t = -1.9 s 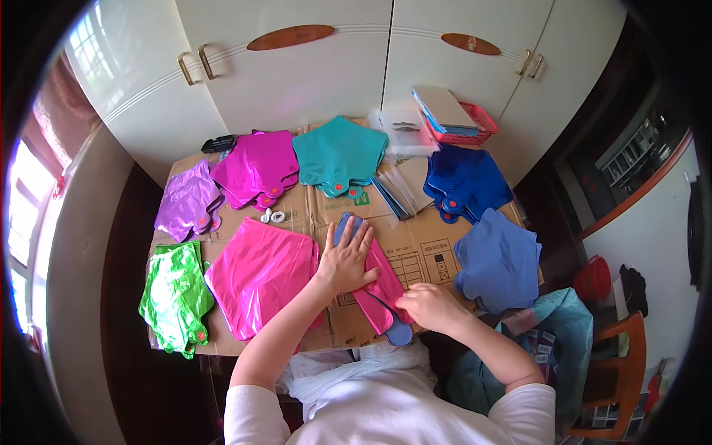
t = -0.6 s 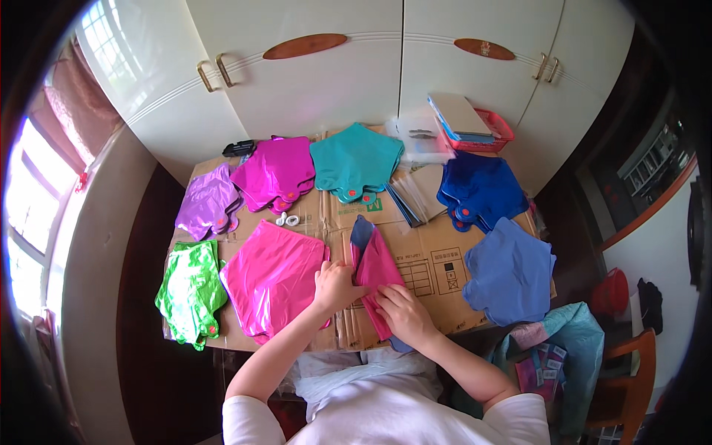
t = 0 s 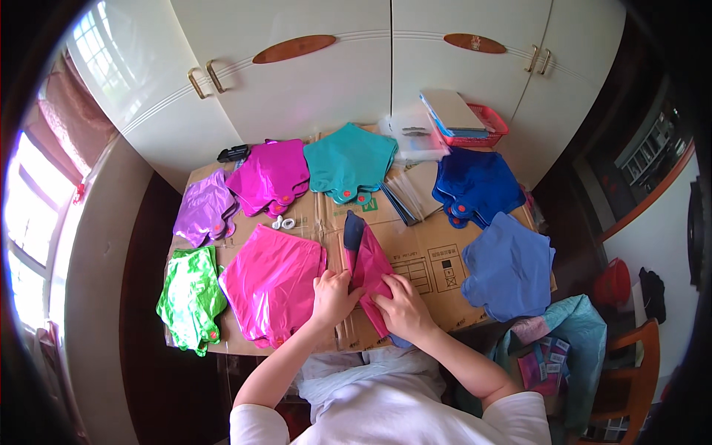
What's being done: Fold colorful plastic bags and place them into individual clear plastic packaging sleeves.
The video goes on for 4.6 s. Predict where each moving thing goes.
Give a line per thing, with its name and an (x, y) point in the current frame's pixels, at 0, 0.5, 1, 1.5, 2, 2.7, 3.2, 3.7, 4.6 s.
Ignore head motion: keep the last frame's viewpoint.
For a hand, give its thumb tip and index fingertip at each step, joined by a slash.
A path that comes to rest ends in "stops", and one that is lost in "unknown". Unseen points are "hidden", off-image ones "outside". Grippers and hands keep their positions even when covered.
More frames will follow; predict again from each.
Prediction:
pink and blue foil balloon bundle: (372, 276) (377, 280) (389, 295) (395, 305) (398, 308) (396, 308) (389, 306) (393, 337) (367, 314)
left hand: (363, 291)/(348, 285) (362, 292)/(359, 278) (359, 298)/(376, 278) (363, 304)/(379, 282) (362, 309)/(375, 285) (383, 347)/(382, 307) (382, 347)/(380, 309) (376, 351)/(383, 337) (348, 323)/(351, 317)
right hand: (383, 306)/(376, 295) (381, 306)/(380, 296) (383, 306)/(383, 290) (415, 294)/(403, 281) (402, 287)/(391, 282) (402, 286)/(392, 282) (414, 321)/(398, 307) (412, 344)/(400, 336) (391, 305)/(388, 301)

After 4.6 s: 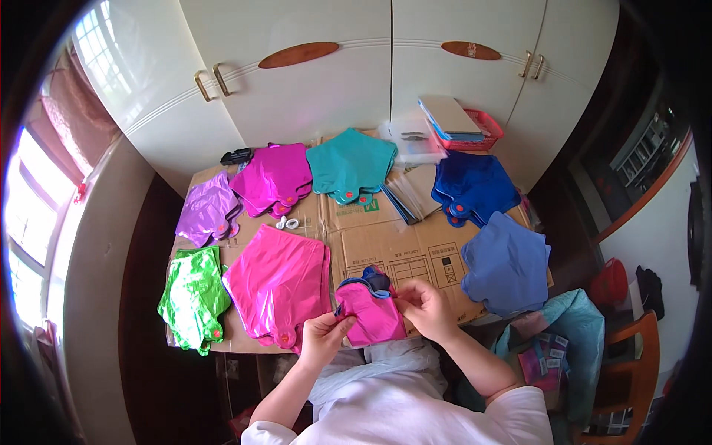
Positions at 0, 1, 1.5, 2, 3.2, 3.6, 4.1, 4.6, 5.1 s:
pink and blue foil balloon bundle: (370, 309) (384, 299) (389, 297) (388, 304) stops
left hand: (352, 319)/(355, 313) (358, 294)/(361, 293) (359, 295)/(358, 291) (364, 308)/(365, 301) (357, 321)/(366, 305) (349, 306)/(352, 294) (364, 325)/(363, 320) (368, 247)/(375, 234) (385, 233)/(396, 213)
right hand: (394, 300)/(391, 296) (398, 278)/(396, 276) (394, 267)/(392, 265) (390, 273)/(387, 270) (392, 296)/(385, 284) (393, 297)/(386, 283) (395, 302)/(387, 285) (382, 321)/(383, 287) (384, 327)/(384, 294)

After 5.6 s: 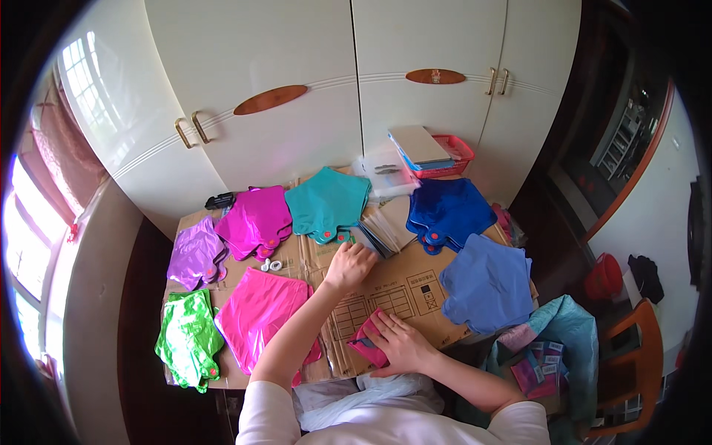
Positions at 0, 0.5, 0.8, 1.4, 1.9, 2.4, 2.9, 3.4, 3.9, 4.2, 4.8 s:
pink and blue foil balloon bundle: (370, 340) (386, 352) (368, 308) (362, 322) stops
backing card with blue barcode flap: (376, 238) (372, 272) (356, 307) (364, 312) stops
small white ribbon coil: (276, 266) (276, 266) (276, 266) (276, 266) (276, 266) (276, 266) (276, 266) (276, 265) (358, 298) (353, 294) hidden
left hand: (368, 262)/(369, 258) (350, 303)/(355, 295) (337, 353)/(337, 337) (365, 369)/(348, 341) (366, 370)/(357, 346) (366, 372)/(362, 346) (363, 376)/(364, 342) (389, 381)/(381, 340) stops
right hand: (372, 370)/(369, 328) (398, 352)/(390, 340) (364, 310)/(359, 303) (361, 327)/(356, 319) (358, 325)/(357, 321) (367, 317)/(356, 303) (367, 317)/(355, 300) (279, 266)/(280, 262) (367, 302)/(362, 288) (367, 305)/(354, 280) (360, 313)/(363, 317)

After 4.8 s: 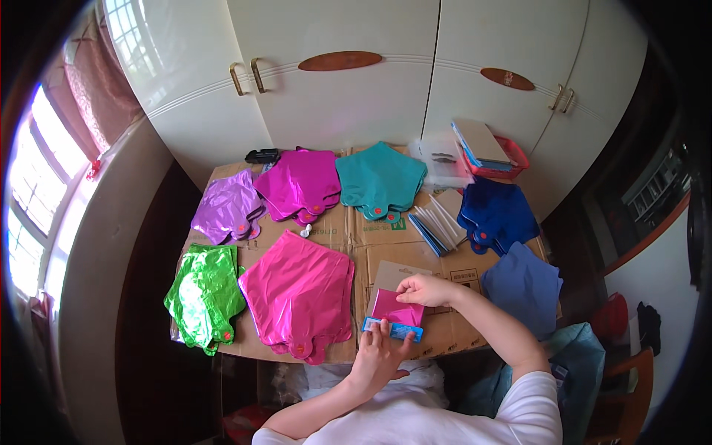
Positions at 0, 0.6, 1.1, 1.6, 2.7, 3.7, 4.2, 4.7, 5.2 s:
pink and blue foil balloon bundle: (397, 310) (395, 314) (393, 313) (393, 312) (397, 311) (382, 324) (389, 337) (385, 332) (391, 313)
backing card with blue barcode flap: (398, 300) (397, 302) (396, 302) (393, 301) (397, 300) (387, 315) (391, 330) (394, 324) (400, 306)
clear plastic packaging sleeve: (439, 162) (439, 162) (439, 162) (439, 162) (437, 162) (457, 292) (432, 285) (415, 301) (409, 292)
left hand: (404, 371)/(413, 331) (400, 356)/(412, 332) (391, 344)/(407, 327) (389, 343)/(404, 327) (391, 342)/(399, 326) (368, 353)/(378, 342) (367, 362)/(381, 355) (373, 358)/(389, 351) (389, 343)/(398, 332)
right hand: (396, 299)/(397, 303) (370, 287)/(363, 270) (374, 286)/(367, 268) (389, 229)/(380, 217) (445, 149)/(447, 150) (431, 294)/(435, 298) (413, 309)/(414, 307) (401, 322)/(400, 319) (407, 311)/(410, 304)

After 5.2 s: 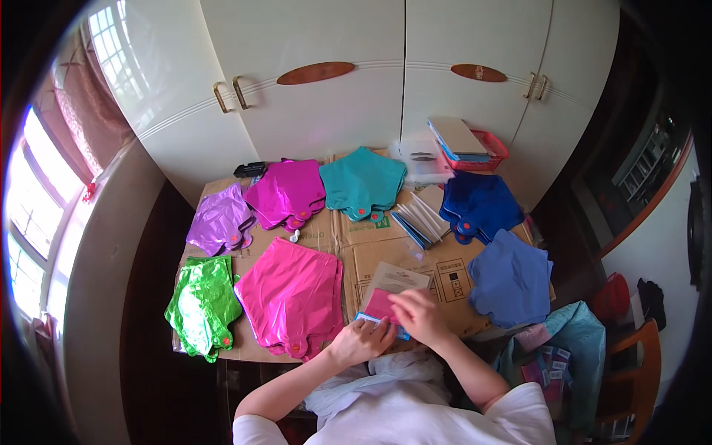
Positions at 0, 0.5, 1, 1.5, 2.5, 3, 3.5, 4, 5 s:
pink and blue foil balloon bundle: (383, 308) (392, 302) (391, 298) (385, 304) (378, 296) (375, 296) (372, 299) (366, 293) (365, 320)
backing card with blue barcode flap: (390, 300) (394, 293) (392, 285) (386, 291) (376, 283) (372, 283) (370, 286) (363, 279) (373, 307)
clear plastic packaging sleeve: (397, 285) (398, 282) (392, 280) (384, 286) (373, 281) (370, 281) (367, 285) (360, 279) (373, 307)
left hand: (383, 337)/(391, 326) (393, 336)/(394, 318) (361, 324)/(349, 310) (356, 319)/(359, 322) (351, 318)/(354, 325) (370, 325)/(365, 320) (358, 322)/(361, 320) (355, 317)/(352, 316) (352, 342)/(352, 335)
right hand: (398, 304)/(400, 297) (407, 329)/(399, 315) (413, 321)/(403, 315) (411, 323)/(404, 312) (403, 315)/(402, 314) (397, 317)/(400, 315) (393, 318)/(389, 314) (387, 319)/(386, 315) (416, 270)/(407, 261)

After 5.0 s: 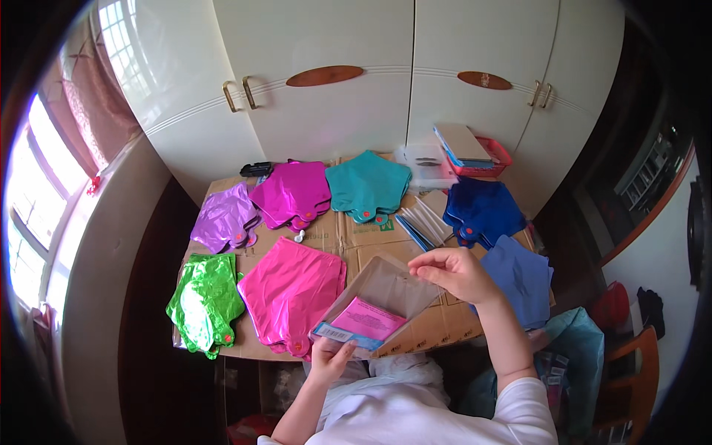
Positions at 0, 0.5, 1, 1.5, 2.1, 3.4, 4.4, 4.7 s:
pink and blue foil balloon bundle: (367, 320) (362, 326) (359, 323) (361, 321) (362, 319) (375, 296) (384, 286) (384, 286)
backing card with blue barcode flap: (375, 308) (373, 313) (369, 310) (369, 309) (368, 307) (379, 285) (384, 280) (384, 280)
clear plastic packaging sleeve: (377, 306) (375, 311) (370, 307) (369, 308) (368, 306) (379, 284) (384, 279) (384, 279)
left hand: (354, 342)/(354, 335) (344, 343)/(348, 334) (341, 341)/(344, 331) (343, 342)/(343, 329) (344, 339)/(344, 328) (396, 347)/(387, 318) (361, 326)/(353, 300) (354, 348)/(356, 329)
right hand: (419, 271)/(410, 263) (416, 289)/(408, 283) (410, 286)/(410, 279) (406, 291)/(412, 274) (404, 290)/(400, 277) (362, 294)/(355, 275) (421, 248)/(421, 245) (389, 328)/(386, 315)

